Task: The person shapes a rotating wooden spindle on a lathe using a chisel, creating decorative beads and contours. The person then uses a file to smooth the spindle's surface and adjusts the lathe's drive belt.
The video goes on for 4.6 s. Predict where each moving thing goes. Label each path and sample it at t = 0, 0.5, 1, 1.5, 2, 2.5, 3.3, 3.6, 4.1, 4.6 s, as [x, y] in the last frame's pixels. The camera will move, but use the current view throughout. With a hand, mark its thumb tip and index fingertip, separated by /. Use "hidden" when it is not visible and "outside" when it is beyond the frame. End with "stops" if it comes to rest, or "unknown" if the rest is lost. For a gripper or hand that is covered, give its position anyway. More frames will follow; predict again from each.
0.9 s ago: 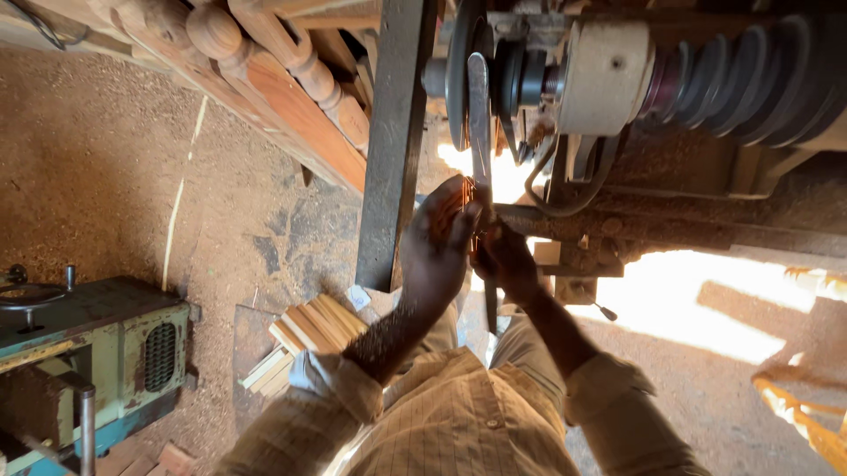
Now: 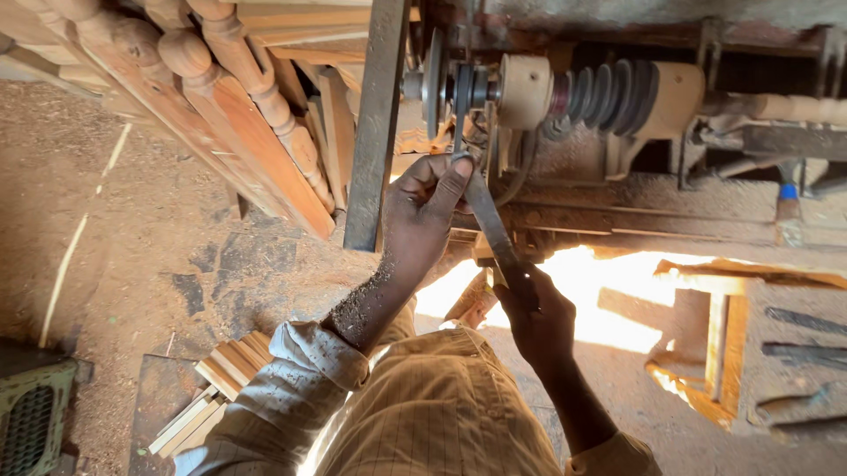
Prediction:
long flat steel chisel: [508, 262] [493, 309] [428, 275] [424, 271] [429, 286] [439, 274] [425, 264] [428, 263] [430, 265] [437, 275]
left hand: [460, 167]/[469, 173] [454, 186]/[463, 217] [436, 195]/[446, 203] [437, 181]/[442, 178] [438, 183]/[444, 189] [447, 205]/[447, 199] [436, 189]/[436, 176] [437, 188]/[438, 174] [438, 194]/[443, 186] [445, 188]/[447, 181]
right hand: [499, 288]/[516, 265] [510, 305]/[486, 282] [431, 249]/[437, 219] [410, 248]/[438, 207] [423, 260]/[442, 208] [427, 271]/[443, 227] [415, 247]/[438, 212] [414, 259]/[440, 209] [416, 270]/[441, 214] [427, 266]/[443, 220]

